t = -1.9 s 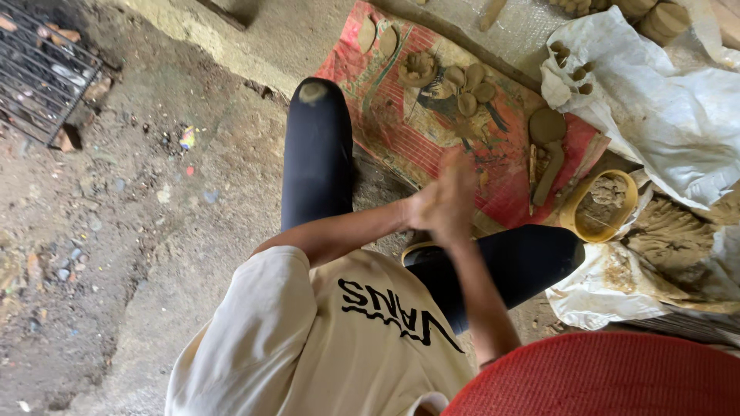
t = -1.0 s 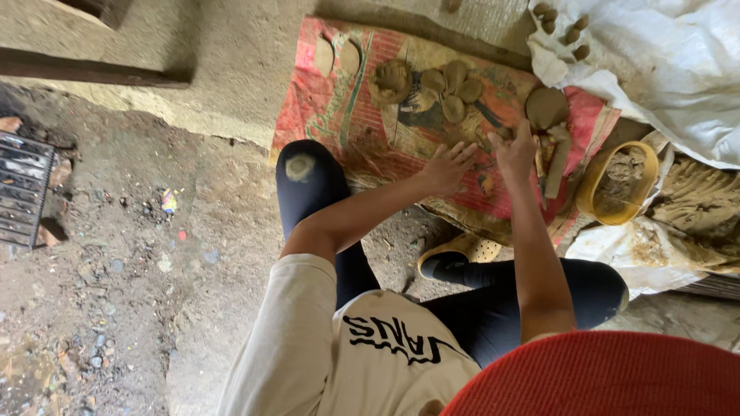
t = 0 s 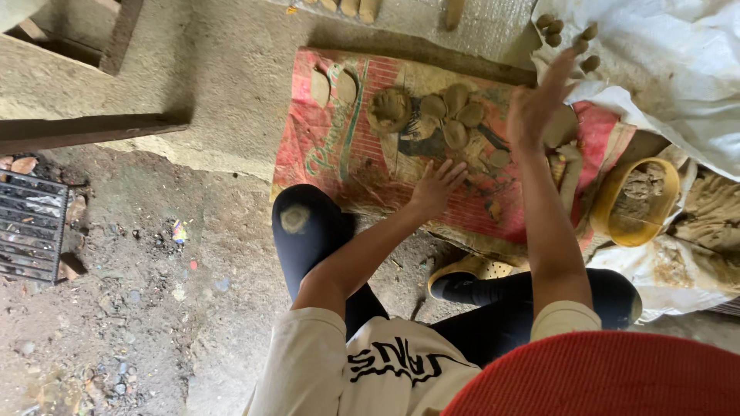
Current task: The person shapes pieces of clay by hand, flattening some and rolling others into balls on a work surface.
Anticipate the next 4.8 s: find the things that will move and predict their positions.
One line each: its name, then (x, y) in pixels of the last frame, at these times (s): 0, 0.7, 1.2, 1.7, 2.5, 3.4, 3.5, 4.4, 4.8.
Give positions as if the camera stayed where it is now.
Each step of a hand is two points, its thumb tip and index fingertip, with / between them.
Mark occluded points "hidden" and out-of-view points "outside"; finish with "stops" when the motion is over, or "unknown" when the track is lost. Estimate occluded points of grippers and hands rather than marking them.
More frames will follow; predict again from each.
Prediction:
right hand: (509, 90)/(557, 61) (487, 107)/(524, 78) (482, 116)/(506, 87) (505, 110)/(515, 86) (515, 114)/(517, 84) (503, 128)/(511, 105) (503, 133)/(510, 106) (499, 159)/(504, 144) (509, 159)/(511, 145)

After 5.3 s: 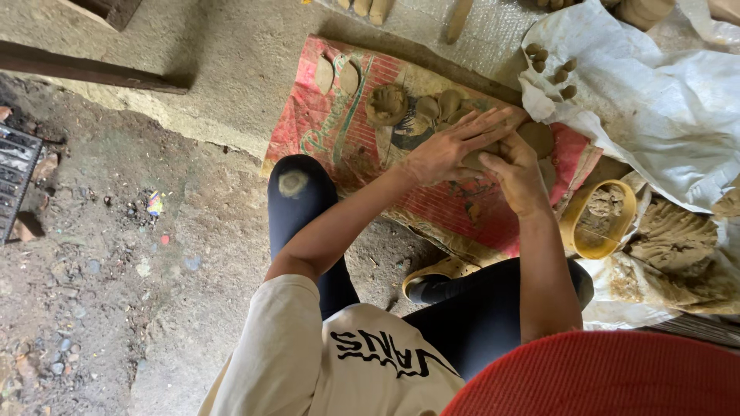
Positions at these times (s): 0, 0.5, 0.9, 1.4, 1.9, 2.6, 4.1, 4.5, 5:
clay piece shaped into a petal: (483, 157) (482, 168) (474, 173) (482, 161) (472, 176) (470, 172) (444, 143) stops
cupped clay petal: (452, 134) (452, 134) (452, 134) (452, 134) (452, 134) (452, 134) (423, 147) (424, 142) (425, 141)
left hand: (479, 183)/(512, 124) (474, 201)/(512, 144) (479, 187)/(508, 154) (479, 192)/(509, 131) (481, 196)/(507, 153) (480, 189)/(500, 146) (424, 160)/(418, 135) (428, 153)/(419, 132) (426, 152)/(421, 136)
right hand: (482, 156)/(481, 129) (467, 170)/(468, 153) (467, 165)/(468, 157) (483, 161)/(484, 140) (467, 169)/(468, 159) (475, 168)/(476, 153) (438, 151)/(456, 139) (439, 153)/(454, 144) (437, 154)/(451, 148)

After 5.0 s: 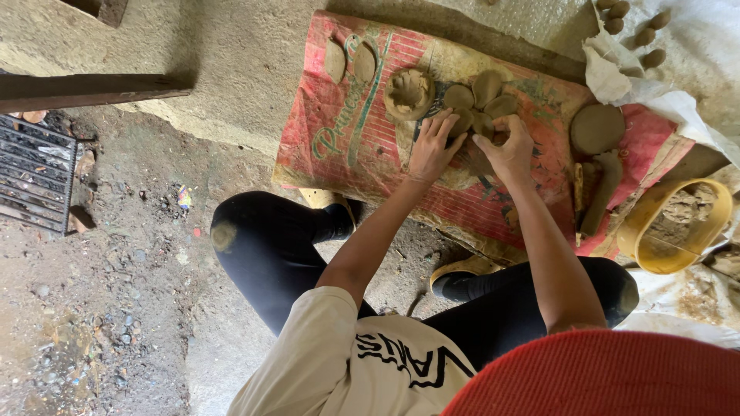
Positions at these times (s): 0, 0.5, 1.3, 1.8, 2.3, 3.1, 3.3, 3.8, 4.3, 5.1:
left hand: (462, 135)/(455, 117) (456, 134)/(450, 103) (444, 106)/(459, 76) (439, 103)/(462, 81) (465, 136)/(461, 123) (465, 131)/(460, 122) (464, 129)/(459, 120) (463, 138)/(462, 121) (465, 137)/(465, 119) (454, 119)/(467, 100)
right hand: (476, 137)/(495, 128) (469, 135)/(485, 119) (470, 142)/(492, 128) (474, 145)/(493, 128) (476, 140)/(492, 129) (475, 137)/(486, 123) (476, 131)/(483, 121) (477, 131)/(484, 122) (475, 134)/(484, 124) (493, 129)/(498, 125)

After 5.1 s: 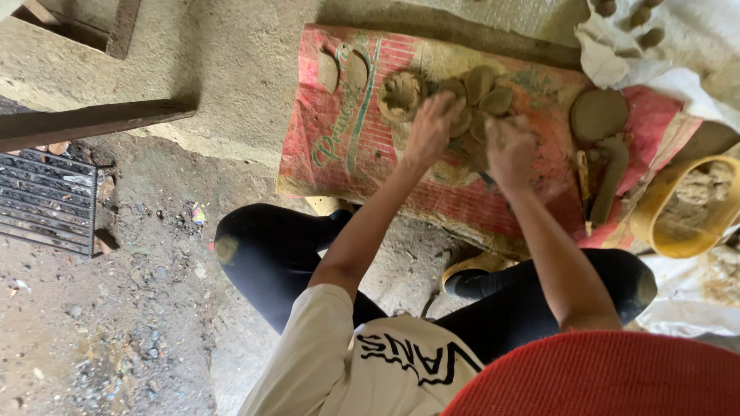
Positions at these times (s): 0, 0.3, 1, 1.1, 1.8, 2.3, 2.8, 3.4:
small pinch of clay: hidden hidden hidden hidden (586, 145) (481, 180) hidden hidden
left hand: (451, 117)/(462, 98) (443, 106)/(458, 75) (454, 103)/(464, 71) (466, 105)/(469, 75) (503, 165)/(506, 153) (467, 164)/(489, 149) (495, 198)/(523, 201) (514, 183)/(542, 191)
right hand: (490, 126)/(495, 121) (501, 119)/(509, 108) (541, 115)/(550, 117) (587, 127)/(593, 131) (570, 151)/(587, 139) (472, 194)/(487, 180) (414, 249)/(455, 200) (456, 239)/(513, 184)

